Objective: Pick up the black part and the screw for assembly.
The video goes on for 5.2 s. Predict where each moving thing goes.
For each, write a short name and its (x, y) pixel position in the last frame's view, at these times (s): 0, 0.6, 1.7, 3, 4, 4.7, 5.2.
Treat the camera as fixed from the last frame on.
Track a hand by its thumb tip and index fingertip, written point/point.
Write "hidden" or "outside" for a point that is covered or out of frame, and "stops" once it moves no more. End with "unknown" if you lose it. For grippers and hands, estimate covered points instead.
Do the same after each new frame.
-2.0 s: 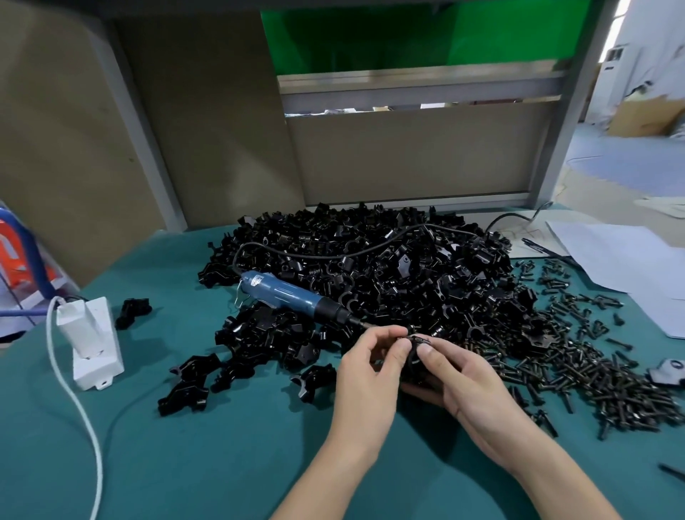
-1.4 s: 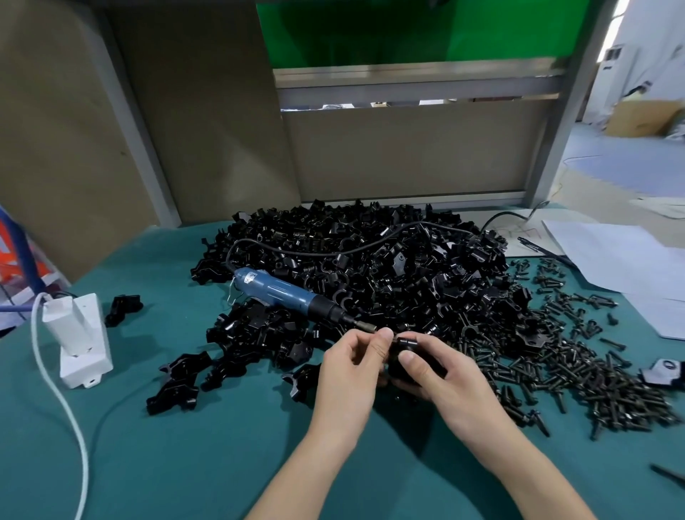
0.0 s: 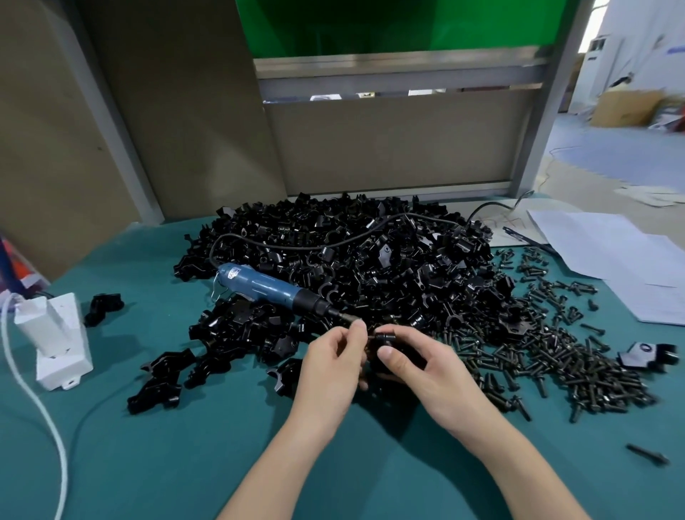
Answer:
black clamp part: (386, 353) (421, 321) (473, 311) (388, 346) (386, 351) (387, 354) (424, 328)
dark metal screw: (376, 338) (379, 322) hidden (376, 329) (377, 334) (377, 337) hidden
left hand: (360, 318)/(368, 358) (374, 323)/(379, 310) (382, 319)/(387, 300) (360, 326)/(366, 318) (362, 329)/(365, 326) (368, 338)/(372, 333) (393, 372)/(392, 367)
right hand: (380, 346)/(370, 330) (432, 312)/(413, 300) (485, 297)/(455, 295) (379, 341)/(370, 325) (376, 345)/(367, 328) (384, 347)/(369, 330) (431, 311)/(408, 311)

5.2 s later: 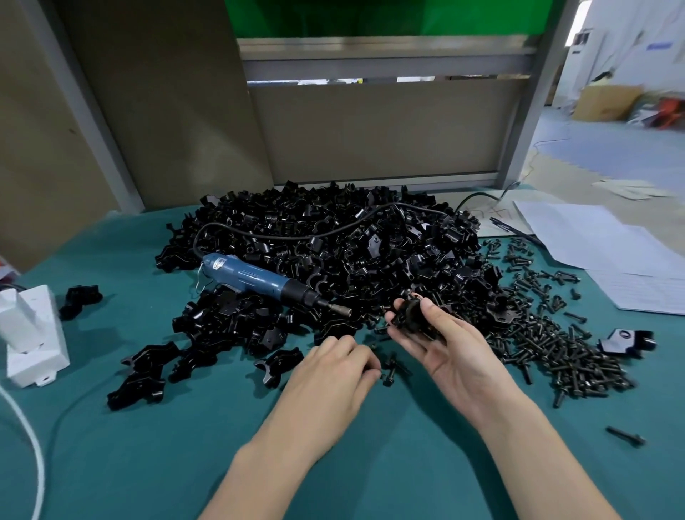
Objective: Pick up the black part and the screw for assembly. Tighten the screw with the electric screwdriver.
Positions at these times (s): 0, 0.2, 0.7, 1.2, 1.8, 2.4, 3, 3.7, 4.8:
blue electric screwdriver: (263, 282) (263, 282) (263, 282) (263, 282) (263, 282) (263, 282) (268, 281) (275, 227) (305, 239)
black clamp part: (414, 318) (402, 324) (391, 334) (387, 335) (388, 336) (390, 344) (407, 328) (412, 315) (420, 310)
left hand: (383, 362)/(382, 358) (367, 330)/(376, 332) (371, 337)/(376, 333) (380, 343)/(373, 343) (372, 343)/(375, 338) (377, 354)/(376, 355) (269, 256)/(239, 282) (300, 213)/(293, 209) (315, 209)/(308, 218)
right hand: (421, 301)/(398, 302) (408, 307)/(383, 309) (395, 317)/(373, 313) (390, 319)/(368, 316) (392, 320)/(373, 314) (389, 325)/(370, 318) (401, 312)/(389, 307) (413, 299)/(402, 291) (421, 295)/(409, 291)

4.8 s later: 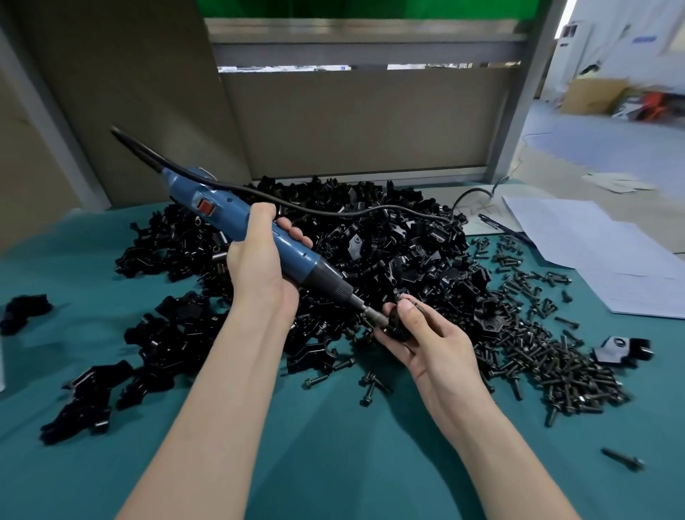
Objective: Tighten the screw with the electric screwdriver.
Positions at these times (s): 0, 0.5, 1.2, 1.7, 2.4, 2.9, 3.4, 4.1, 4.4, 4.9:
blue electric screwdriver: (272, 243) (273, 246) (275, 247) (276, 256) (273, 259) (258, 275) (236, 267) (249, 275) (252, 276) (256, 277)
black clamp part: (401, 322) (400, 322) (401, 323) (403, 320) (403, 318) (390, 320) (395, 323) (386, 328) stops
left hand: (284, 209)/(275, 220) (286, 211)/(277, 222) (288, 213)/(280, 224) (286, 226)/(278, 236) (280, 230)/(274, 241) (259, 248)/(254, 256) (242, 238)/(237, 246) (249, 244)/(244, 251) (252, 247)/(249, 253) (256, 246)/(252, 255)
right hand: (401, 305)/(389, 300) (403, 307)/(389, 300) (402, 306)/(389, 302) (397, 306)/(385, 300) (390, 306)/(384, 297) (365, 313)/(373, 298) (370, 318)/(377, 300) (363, 322)/(368, 307) stops

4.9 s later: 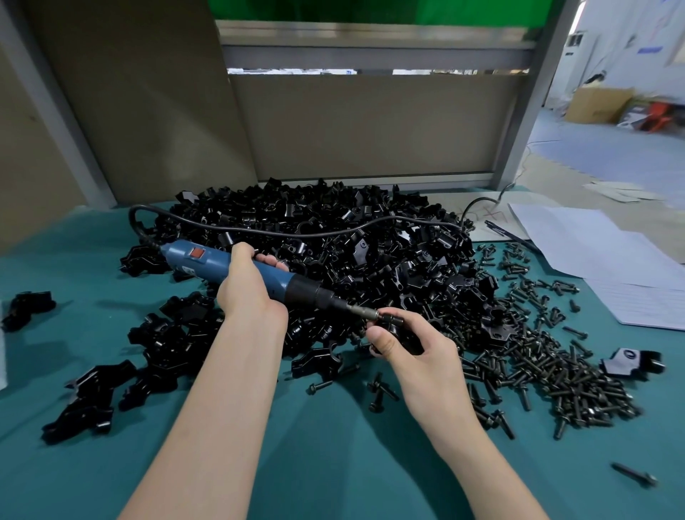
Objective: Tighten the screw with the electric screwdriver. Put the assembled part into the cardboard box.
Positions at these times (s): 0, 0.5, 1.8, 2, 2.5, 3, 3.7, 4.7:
blue electric screwdriver: (262, 279) (265, 280) (270, 283) (267, 283) (260, 285) (251, 301) stops
black clamp part: (397, 333) (397, 334) (399, 331) (396, 331) (400, 321) (435, 331) outside hidden
left hand: (262, 248)/(259, 257) (265, 250)/(262, 257) (269, 259)/(260, 265) (263, 250)/(260, 259) (246, 238)/(240, 241) (430, 317)/(435, 307) outside (305, 373)/(273, 343)
right hand: (371, 325)/(377, 311) (371, 324)/(377, 308) (372, 328)/(383, 306) (368, 328)/(378, 308) (414, 305)/(401, 298) (444, 310)/(417, 302) outside (393, 365)/(404, 321)

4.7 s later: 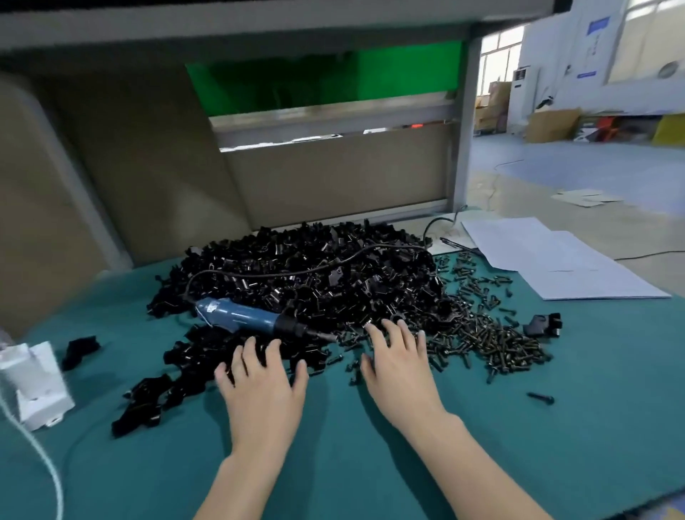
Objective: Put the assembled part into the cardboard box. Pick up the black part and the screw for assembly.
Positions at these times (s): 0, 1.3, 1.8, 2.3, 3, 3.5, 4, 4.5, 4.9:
black clamp part: hidden (323, 337) (403, 300) (334, 329) (331, 330) (330, 334) (335, 331) (370, 315) (371, 314)
black clamp half: hidden hidden hidden (320, 334) (324, 337) (322, 335) (329, 332) (362, 317) (364, 316)
left hand: (301, 363)/(275, 347) (292, 322)/(312, 313) (371, 309)/(362, 302) (310, 333)/(316, 320) (316, 330)/(320, 317) (317, 332)/(319, 308) (330, 338)/(324, 307) (350, 353)/(346, 350) (340, 351)/(342, 352)
right hand: (366, 350)/(372, 317) (319, 342)/(318, 339) (399, 302)/(407, 293) (335, 331)/(331, 307) (333, 334)/(324, 309) (336, 330)/(330, 311) (333, 319)/(330, 307) (369, 303)/(358, 294) (368, 305)/(358, 296)

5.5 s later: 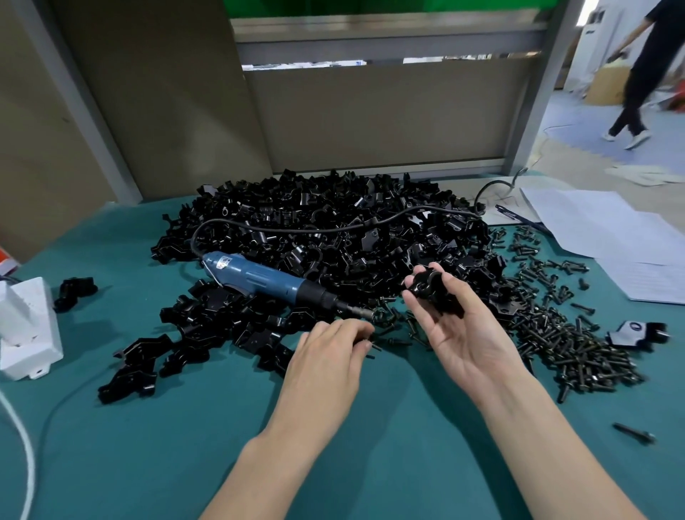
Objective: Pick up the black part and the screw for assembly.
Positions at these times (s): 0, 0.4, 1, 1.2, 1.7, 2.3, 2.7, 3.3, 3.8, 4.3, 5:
black clamp part: (431, 289) (430, 289) (379, 318) (377, 320) (371, 328) (366, 336) (368, 333) (373, 330) stops
black clamp half: (422, 287) (421, 288) (370, 322) (368, 324) (362, 333) (357, 341) (359, 338) (364, 334) stops
dark metal screw: (374, 345) (379, 323) (359, 305) (359, 306) hidden hidden hidden hidden (355, 321) (359, 318) (363, 315)
left hand: (370, 335)/(375, 324) (369, 322)/(375, 294) (350, 303)/(353, 294) (348, 303)/(352, 298) (349, 304)/(352, 311) (348, 301)/(347, 327) (354, 303)/(354, 314) (350, 303)/(360, 323) (345, 303)/(357, 328) (348, 311)/(357, 309) (354, 315)/(359, 331)
right hand: (438, 274)/(422, 268) (436, 268)/(423, 262) (373, 308)/(365, 287) (367, 313)/(362, 288) (363, 323)/(354, 300) (358, 323)/(349, 310) (361, 323)/(355, 301) (367, 324)/(361, 300) stops

